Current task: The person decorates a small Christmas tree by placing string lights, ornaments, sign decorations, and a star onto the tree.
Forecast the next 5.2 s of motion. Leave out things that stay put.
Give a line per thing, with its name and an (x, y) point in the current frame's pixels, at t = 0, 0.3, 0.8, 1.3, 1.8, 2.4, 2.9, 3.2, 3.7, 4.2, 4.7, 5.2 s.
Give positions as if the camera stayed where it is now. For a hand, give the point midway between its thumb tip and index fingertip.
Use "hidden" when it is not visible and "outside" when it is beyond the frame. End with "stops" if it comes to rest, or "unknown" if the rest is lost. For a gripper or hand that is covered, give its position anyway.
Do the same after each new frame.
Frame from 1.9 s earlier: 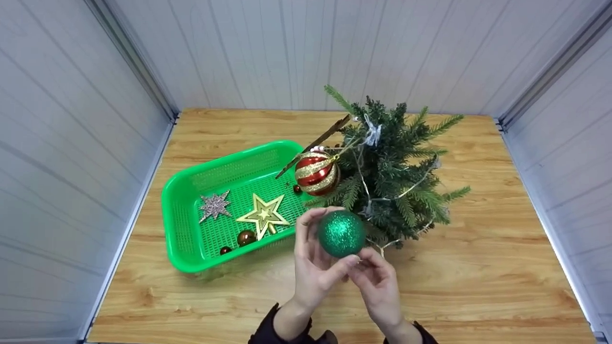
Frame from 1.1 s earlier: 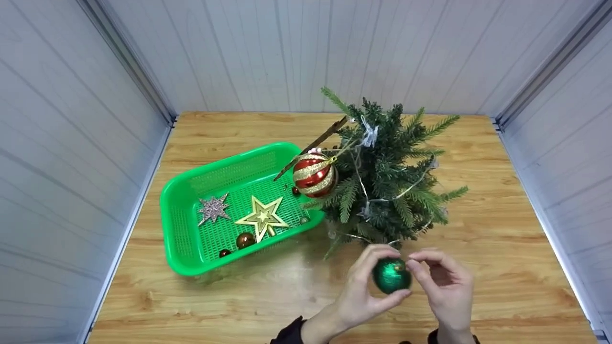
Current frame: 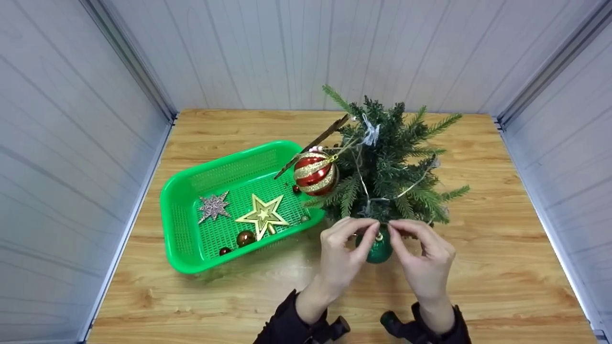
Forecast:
green glitter ball ornament: (375, 246) (382, 245) (376, 245) (362, 255) (368, 255) (368, 255) (368, 255) (368, 255) (368, 255) (368, 255) (368, 255) hidden
shiny bronze ball ornament: (246, 239) (246, 239) (246, 239) (246, 239) hidden hidden (251, 221) (247, 205) (340, 251) (409, 284) (434, 277) (467, 223)
left hand: (375, 223) (376, 212) (372, 209) (361, 224) (278, 211) (252, 227) (251, 216) (249, 203) (339, 250) (407, 285) (430, 277) (444, 218)
right hand: (388, 224) (388, 211) (383, 212) (371, 239) (431, 239) (415, 254) (413, 257) (415, 259) (439, 243) (424, 276) (466, 262) (466, 193)

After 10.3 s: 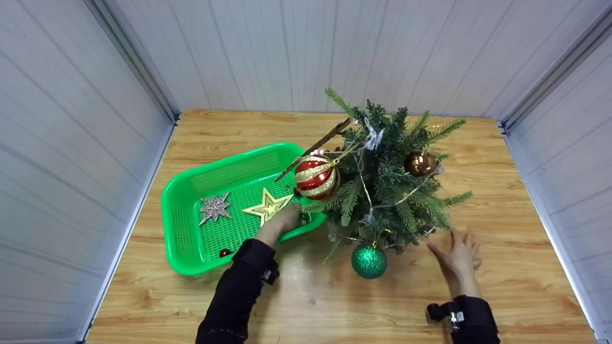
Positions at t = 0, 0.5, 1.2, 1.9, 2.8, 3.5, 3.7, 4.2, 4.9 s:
small gold ball ornament: (304, 219) (279, 199) (292, 217) (327, 246) (329, 243) hidden hidden hidden (348, 231)
left hand: (299, 218) (289, 197) (287, 215) (323, 246) (323, 241) (333, 230) (337, 227) (336, 224) (340, 218)
right hand: (438, 234) (444, 236) (438, 249) (353, 255) (327, 236) (340, 228) (346, 227) (345, 220) (351, 221)

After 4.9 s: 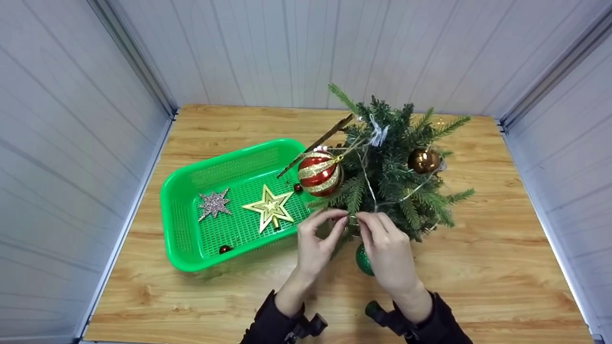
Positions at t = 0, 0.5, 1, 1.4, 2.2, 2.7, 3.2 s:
small gold ball ornament: (352, 227) (350, 228) hidden hidden (341, 221) stops
left hand: (343, 214) (342, 217) (338, 211) (339, 208) (329, 231) (331, 251) unknown
right hand: (355, 218) (355, 218) (352, 206) (352, 200) (449, 201) (463, 182) unknown

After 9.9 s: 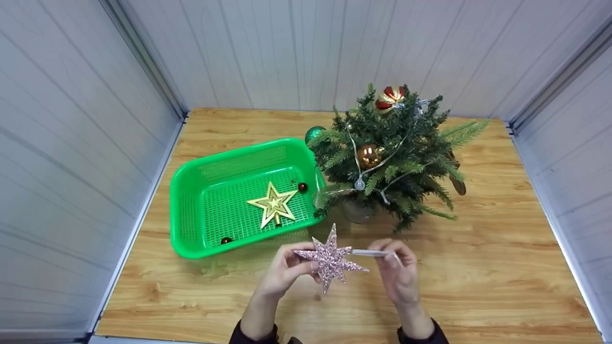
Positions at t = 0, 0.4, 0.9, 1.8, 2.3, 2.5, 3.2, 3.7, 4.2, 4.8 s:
pink glitter star ornament: (329, 258) (369, 275) (379, 271) (398, 231) (399, 224) (395, 229) (393, 236) (388, 230) (384, 226) (382, 230)
left hand: (321, 259) (360, 277) (376, 258) (394, 209) (392, 193) (388, 196) (387, 201) (378, 205) (367, 224) (363, 235)
right hand: (381, 254) (391, 252) (384, 250) (413, 207) (408, 192) (405, 198) (407, 211) (412, 212) (397, 227) (402, 221)

